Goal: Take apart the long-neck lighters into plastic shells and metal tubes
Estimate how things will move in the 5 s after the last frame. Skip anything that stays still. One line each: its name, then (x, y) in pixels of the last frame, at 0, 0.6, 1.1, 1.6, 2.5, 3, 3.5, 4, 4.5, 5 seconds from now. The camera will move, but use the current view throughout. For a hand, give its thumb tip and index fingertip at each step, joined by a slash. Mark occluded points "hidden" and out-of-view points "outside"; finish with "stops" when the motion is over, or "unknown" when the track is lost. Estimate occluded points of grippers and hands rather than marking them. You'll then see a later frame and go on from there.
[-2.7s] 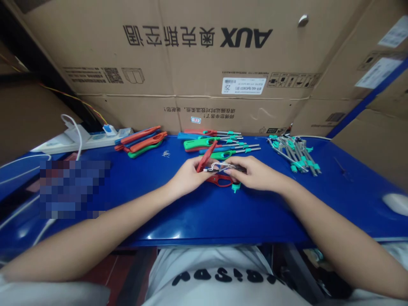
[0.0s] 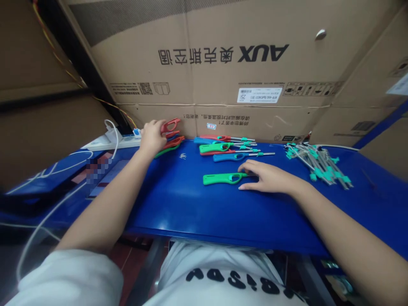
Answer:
red lighter shell: (168, 128) (162, 133) stops
red lighter shell half: (168, 130) (161, 135) stops
green long-neck lighter: (223, 178) (221, 185) (230, 178) (234, 177) (233, 169) (230, 167) (226, 171) (229, 173) (229, 174) (224, 163)
metal tube with wires: hidden hidden hidden hidden hidden (253, 171) (253, 171) (254, 170) (263, 169) (253, 161)
left hand: (163, 136)/(167, 123) (205, 145)/(205, 143) (227, 184)/(227, 176) (229, 184)/(230, 175) (229, 176)/(230, 168) (226, 167)/(226, 160) (224, 177)/(224, 167) (225, 178)/(225, 172) (219, 178)/(225, 173) (222, 170)/(211, 168)
right hand: (241, 188)/(240, 175) (235, 190)/(238, 179) (236, 186)/(242, 177) (238, 187)/(246, 177) (243, 169)/(244, 171) (242, 169)/(247, 177) (245, 169)/(246, 173) (242, 170)/(244, 175) (243, 171)/(250, 177) (255, 160)/(267, 168)

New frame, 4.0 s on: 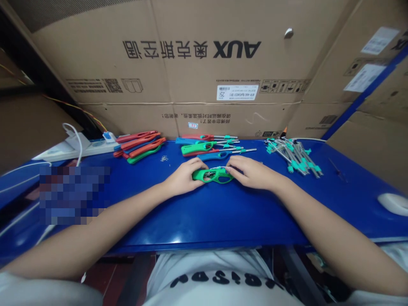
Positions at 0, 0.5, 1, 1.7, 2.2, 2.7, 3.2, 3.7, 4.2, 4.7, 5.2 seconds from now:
green long-neck lighter: (210, 175) (211, 176) (204, 165) (201, 164) (214, 175) (211, 176) (206, 178) (141, 128) (136, 138) stops
metal tube with wires: (237, 169) (245, 167) (235, 160) (221, 169) (232, 157) (277, 145) hidden hidden hidden hidden hidden
blue long-neck lighter: (212, 156) (212, 156) (212, 156) (212, 156) (212, 156) (212, 156) (211, 159) (216, 183) (215, 184) (218, 184) (221, 180)
left hand: (209, 179)/(209, 173) (203, 180)/(209, 174) (205, 172)/(194, 170) (219, 172)/(212, 179) (210, 184)/(211, 172) (210, 187)/(212, 167) (201, 186)/(204, 176) (145, 137)/(142, 132) (188, 155)/(185, 152) (217, 190)/(217, 181) (215, 185)/(214, 176)
right hand: (226, 170)/(228, 174) (227, 170)/(234, 176) (237, 159)/(249, 166) (215, 174)/(211, 170) (226, 163)/(227, 164) (275, 147)/(278, 139) (237, 165)/(231, 161) (243, 181)/(234, 174) (224, 191)/(225, 177) (223, 196)/(226, 178) (222, 187)/(225, 176)

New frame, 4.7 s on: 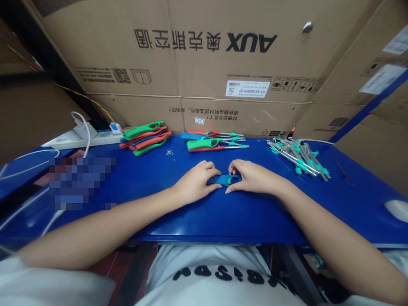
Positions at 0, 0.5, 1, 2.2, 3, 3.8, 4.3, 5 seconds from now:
blue long-neck lighter: (224, 180) (228, 177) (227, 175) (202, 144) (207, 157) (207, 163) (220, 172) (221, 172)
metal tube with wires: hidden hidden hidden (244, 160) (240, 157) (227, 164) (244, 165) (279, 144)
left hand: (221, 186)/(221, 178) (219, 182)/(219, 173) (218, 180)/(220, 171) (203, 156)/(204, 144) (205, 160)/(204, 161) (226, 166)/(220, 172) (218, 179)/(220, 164) (211, 174)/(219, 168)
right hand: (227, 193)/(230, 175) (226, 184)/(230, 173) (227, 183)/(229, 171) (236, 159)/(240, 166) (238, 157)/(242, 163) (219, 171)/(220, 164) (227, 167)/(226, 166) (277, 144)/(286, 137)

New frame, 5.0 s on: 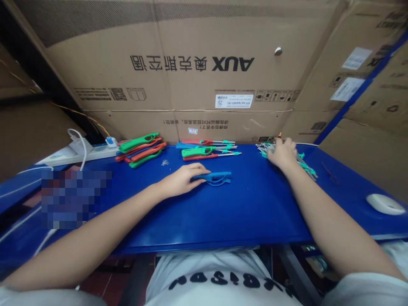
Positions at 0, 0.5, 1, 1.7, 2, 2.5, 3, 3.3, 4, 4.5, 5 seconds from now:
blue long-neck lighter: (214, 178) (208, 175) (144, 127) (146, 133) (135, 138) stops
green long-neck lighter: (197, 152) (197, 152) (197, 152) (204, 162) (212, 175) (214, 175) (217, 175) (216, 173) (198, 158) (207, 177) (196, 167)
red long-neck lighter: (201, 157) (208, 160) (211, 162) (212, 168) stops
blue long-neck lighter: (186, 146) (186, 146) (186, 146) (186, 146) (203, 159) (192, 158) stops
left hand: (206, 181)/(214, 175) (197, 177)/(203, 169) (138, 137)/(140, 132) (145, 140)/(143, 126) (207, 177)/(203, 165) (211, 181)/(211, 175) (212, 182)/(215, 173) (210, 179)/(212, 170) (202, 173)/(203, 165) (196, 178)/(205, 173) (189, 169)/(191, 170)
right hand: (267, 149)/(274, 141) (243, 169)/(235, 168) (232, 166)/(224, 152) (242, 168)/(236, 167) (243, 175)/(238, 168) (222, 183)/(224, 172) (225, 183)/(226, 173) (234, 170)/(233, 172) (226, 173)/(229, 177) (227, 170)/(233, 176) (229, 172)/(240, 177)

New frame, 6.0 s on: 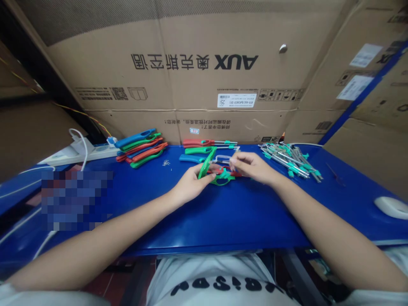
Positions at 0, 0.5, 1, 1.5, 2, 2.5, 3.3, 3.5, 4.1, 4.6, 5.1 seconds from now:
green long-neck lighter: (207, 165) (213, 173) (213, 171) (217, 178) (186, 171) (162, 154) (160, 157) (162, 162) (161, 158) (154, 162) (154, 162)
metal tube with wires: (233, 159) (273, 150) hidden hidden hidden hidden hidden hidden hidden hidden hidden
red long-neck lighter: (222, 170) (222, 170) (222, 170) (222, 170) (219, 170) (218, 172) (217, 172) (217, 172) (217, 173) (213, 177) (217, 180)
left hand: (217, 175)/(219, 169) (209, 180)/(214, 170) (212, 178)/(213, 166) (214, 187)/(218, 171) (180, 174)/(186, 168) (156, 159)/(158, 153) (155, 167)/(157, 157) (158, 170)/(161, 158) (156, 167)/(155, 154) (202, 174)/(203, 162) (209, 182)/(213, 173)
right hand: (231, 159)/(235, 168) (270, 151)/(274, 145) (217, 177)/(218, 177) (270, 143)/(276, 138) (233, 178)/(230, 175) (234, 177)/(235, 177) (233, 177)/(236, 178) (233, 177)/(236, 178) (232, 177)/(235, 178) (231, 172)/(229, 174) (225, 190)/(229, 178)

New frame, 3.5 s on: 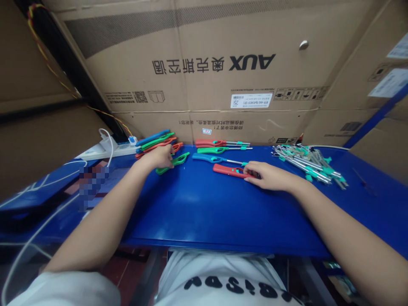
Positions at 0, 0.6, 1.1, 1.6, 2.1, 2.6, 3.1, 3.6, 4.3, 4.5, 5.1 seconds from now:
red long-neck lighter: (231, 172) (230, 172) (227, 175) (230, 179) (231, 174) (232, 176) (232, 169) (229, 171) (225, 176) (217, 166) (218, 165)
metal tube with wires: hidden hidden hidden hidden hidden hidden hidden hidden (242, 171) (243, 165) (235, 166)
left hand: (172, 167)/(175, 156) (170, 164)/(170, 152) (214, 173)/(215, 162) (221, 181)/(225, 173) (222, 179)/(225, 171) (220, 180)/(224, 171) (221, 176)/(224, 170) (225, 178)/(227, 167) (225, 183)/(218, 179) (219, 174)/(212, 173) (229, 168)/(226, 178)
right hand: (245, 178)/(248, 179) (244, 178)/(247, 179) (244, 172)/(241, 175) (236, 190)/(241, 179) (237, 182)/(240, 173) (235, 186)/(241, 175) (244, 169)/(242, 169) (240, 173)/(239, 176) (239, 171)/(241, 176) (244, 166)/(248, 173) (235, 165)/(235, 170)

